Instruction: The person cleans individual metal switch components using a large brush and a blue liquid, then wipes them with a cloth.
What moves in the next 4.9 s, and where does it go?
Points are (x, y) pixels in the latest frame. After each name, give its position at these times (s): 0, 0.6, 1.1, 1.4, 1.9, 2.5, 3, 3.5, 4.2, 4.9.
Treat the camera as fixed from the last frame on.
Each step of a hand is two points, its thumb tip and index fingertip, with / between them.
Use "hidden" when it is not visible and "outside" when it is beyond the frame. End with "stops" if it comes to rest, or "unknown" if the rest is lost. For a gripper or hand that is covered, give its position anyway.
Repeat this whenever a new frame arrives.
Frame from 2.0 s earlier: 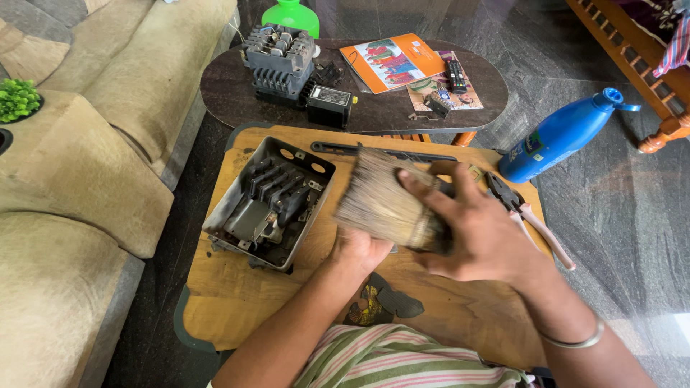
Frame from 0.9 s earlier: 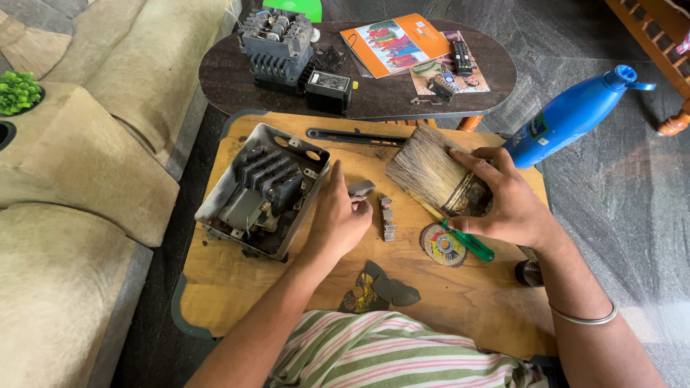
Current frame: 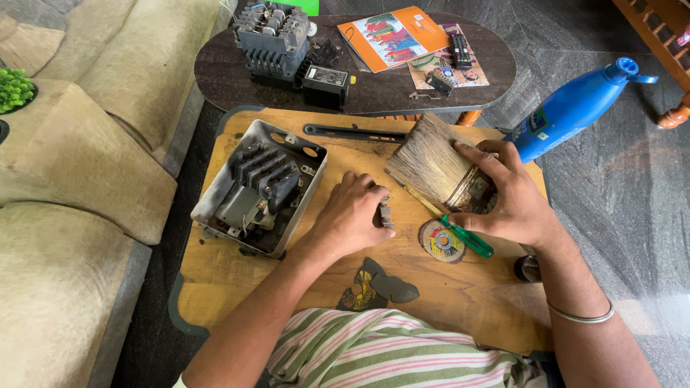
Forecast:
large paint brush: (455, 181) (542, 171) (420, 183) (458, 144) (440, 156) (429, 168) (417, 164) stops
blue plastic bottle: (564, 113) (564, 113) (564, 113) (564, 113) (564, 113) (564, 113) (564, 113) (526, 114) (492, 115) (495, 112)
metal switch contact bar with prongs: (385, 213) (378, 173) (382, 182) (385, 187) (386, 190) (392, 177) (401, 176) (418, 189) (432, 197) (431, 196)
left hand: (387, 239)/(381, 197) (361, 204)/(376, 153) (372, 193)/(381, 159) (383, 217)/(382, 158) (393, 210)/(378, 156) (398, 202)/(385, 148) (406, 203)/(397, 147) (423, 218)/(412, 160) (437, 232)/(425, 167) (436, 229)/(427, 165)
right hand: (455, 223)/(461, 147) (505, 217)/(536, 122) (421, 229)/(398, 141) (457, 186)/(458, 108) (439, 193)/(440, 114) (421, 201)/(429, 138) (554, 114)/(649, 85) (507, 133)/(533, 77) (485, 149)/(463, 102) (490, 148)/(465, 101)

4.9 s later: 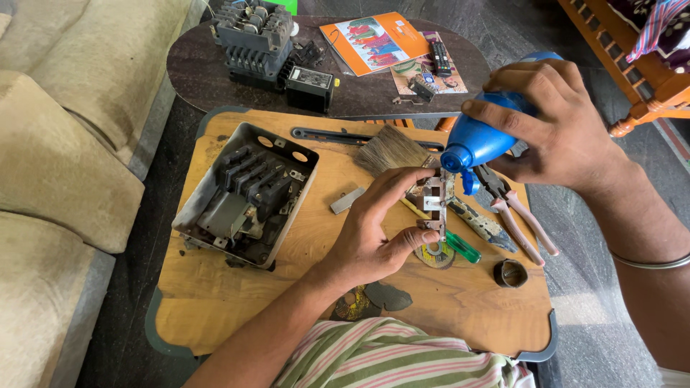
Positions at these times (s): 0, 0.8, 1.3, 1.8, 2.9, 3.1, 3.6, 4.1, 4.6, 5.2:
blue plastic bottle: (496, 121) (495, 114) (496, 114) (495, 115) (553, 114) (551, 114) (546, 114) (543, 120) stops
metal switch contact bar with prongs: (437, 203) (435, 202) (435, 202) (434, 200) (442, 182) (440, 175) (436, 171) (437, 169) (418, 157) (413, 156)
left hand: (441, 236)/(432, 171) (441, 237)/(430, 176) (440, 235)/(431, 172) (434, 231)/(429, 167) (440, 221)/(433, 153) (439, 215)/(430, 147) (436, 211)/(425, 142) (437, 209)/(423, 140) (428, 191)/(409, 142) (425, 187)/(404, 140)
right hand: (486, 155)/(469, 108) (488, 153)/(466, 108) (488, 154)/(466, 109) (496, 152)/(470, 105) (534, 130)/(575, 90) (533, 131)/(573, 93) (530, 128)/(571, 92) (528, 133)/(568, 97) (531, 131)/(571, 101) (528, 135)/(570, 105)

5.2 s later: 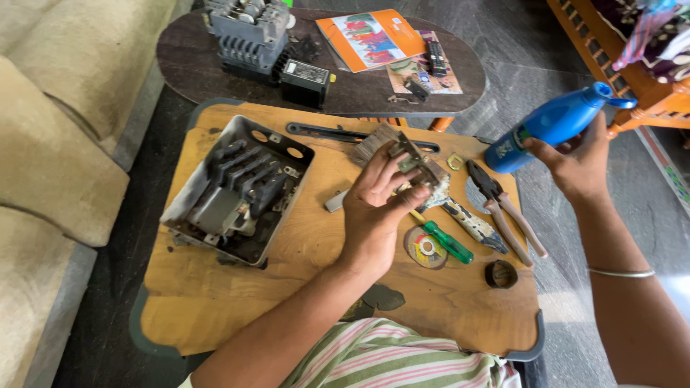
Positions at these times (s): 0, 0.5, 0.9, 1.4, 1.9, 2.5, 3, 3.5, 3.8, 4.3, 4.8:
blue plastic bottle: (544, 129) (579, 121) stops
metal switch contact bar with prongs: (416, 161) (419, 162) (442, 169) (459, 178) (468, 178) (425, 159) (430, 148) (450, 136) (451, 134) (460, 129) (464, 128)
left hand: (429, 193)/(407, 144) (431, 198)/(398, 137) (445, 206)/(439, 134) (445, 207)/(477, 145) (471, 214)/(468, 148) (445, 188)/(398, 155) (440, 165)/(402, 150) (435, 168)/(405, 132) (434, 161)/(418, 126) (433, 146)/(429, 117) (439, 148)/(430, 117)
right hand: (526, 143)/(568, 115) (530, 180)/(546, 174) (461, 210)/(458, 185) (456, 218)/(442, 183) (479, 220)/(474, 166) (467, 188)/(472, 153) (454, 173)/(464, 135) (473, 154)/(483, 120) (476, 152)/(483, 115) (476, 149)/(486, 110) (480, 147)/(494, 106)

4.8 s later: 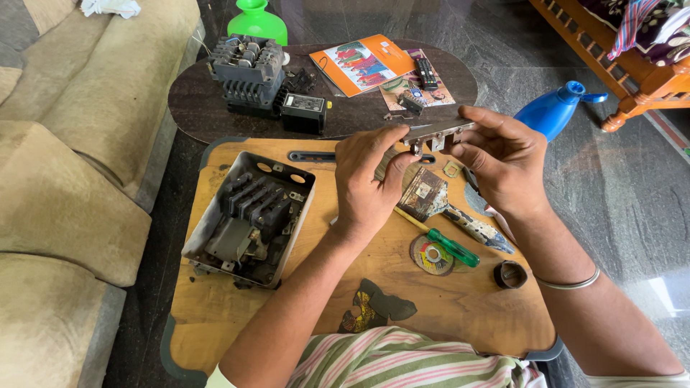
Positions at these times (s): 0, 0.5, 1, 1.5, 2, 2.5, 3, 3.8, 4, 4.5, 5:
metal switch contact bar with prongs: (438, 135) (438, 132) (441, 142) (441, 141) (440, 143) (442, 141) (448, 150) (432, 141) (431, 141) (450, 136) (456, 137)
left hand: (416, 155)/(403, 129) (424, 157)/(405, 134) (441, 173)/(418, 160) (439, 168)/(426, 142) (445, 170)/(432, 145) (447, 169)/(421, 114) (443, 181)/(441, 111) (449, 171)/(396, 121) (454, 163)/(392, 126) (453, 158)/(401, 129) (437, 166)/(408, 130)
right hand: (457, 150)/(464, 112) (462, 147)/(468, 107) (464, 145)/(456, 108) (463, 143)/(458, 107) (462, 147)/(460, 109) (470, 139)/(494, 101) (472, 137)/(490, 98) (449, 187)/(455, 135) (435, 182)/(454, 130) (451, 145)/(467, 115) (458, 147)/(470, 117)

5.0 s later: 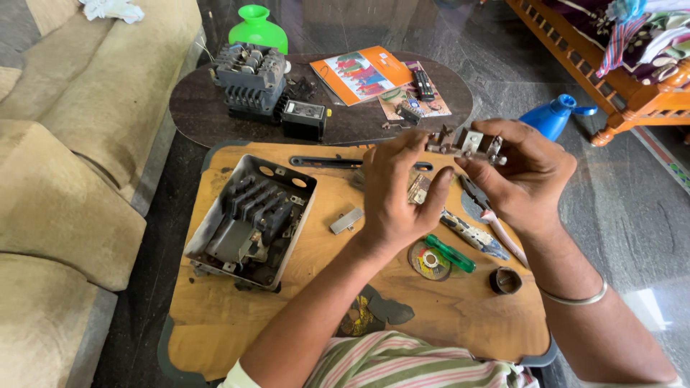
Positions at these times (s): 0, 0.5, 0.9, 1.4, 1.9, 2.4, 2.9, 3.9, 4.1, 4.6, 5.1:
blue plastic bottle: (546, 121) (546, 121) (546, 121) (546, 121) (546, 121) (546, 121) (546, 121) (453, 144) (450, 145) (447, 146) (459, 141)
metal switch contact bar with prongs: (466, 147) (446, 177) (428, 174) (413, 179) (418, 177) (427, 178) (425, 181) (439, 198) (442, 199) stops
left hand: (447, 174)/(421, 137) (437, 190)/(435, 158) (421, 186)/(420, 160) (421, 189)/(418, 161) (420, 192)/(417, 164) (422, 194)/(419, 167) (421, 195)/(418, 166) (435, 209)/(433, 180) (438, 211)/(436, 181) stops
right hand: (466, 156)/(479, 127) (449, 189)/(446, 157) (441, 196)/(455, 150) (423, 207)/(424, 166) (428, 202)/(430, 160) (455, 195)/(475, 153) (514, 151)/(584, 121) (465, 168)/(455, 126) (466, 166)/(452, 129) (464, 162)/(451, 129) (461, 172)/(468, 116)

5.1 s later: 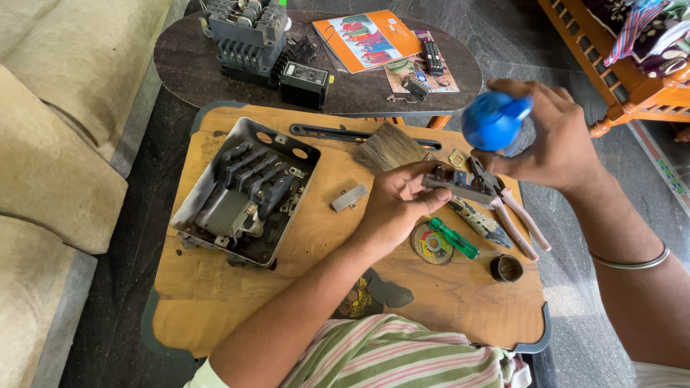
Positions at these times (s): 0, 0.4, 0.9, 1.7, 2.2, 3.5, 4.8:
blue plastic bottle: (495, 121) (547, 110) (553, 119) (548, 110) (549, 116) stops
metal switch contact bar with prongs: (458, 185) (450, 186) (452, 187) (442, 174) (446, 170) (401, 146) (477, 126)
small grey metal block: (348, 198) (348, 198) (348, 198) (348, 198) (348, 198) (411, 190) (450, 177)
left hand: (445, 196)/(450, 169) (442, 194)/(444, 176) (445, 195)/(446, 176) (431, 189)/(433, 158) (436, 185)/(439, 151) (383, 158)/(387, 130) (440, 167)/(456, 136)
right hand: (476, 156)/(492, 94) (525, 137)/(559, 95) (526, 144)/(563, 113) (523, 126)/(563, 103) (541, 145)/(587, 125) (417, 200)/(402, 176) (457, 179)/(429, 155)

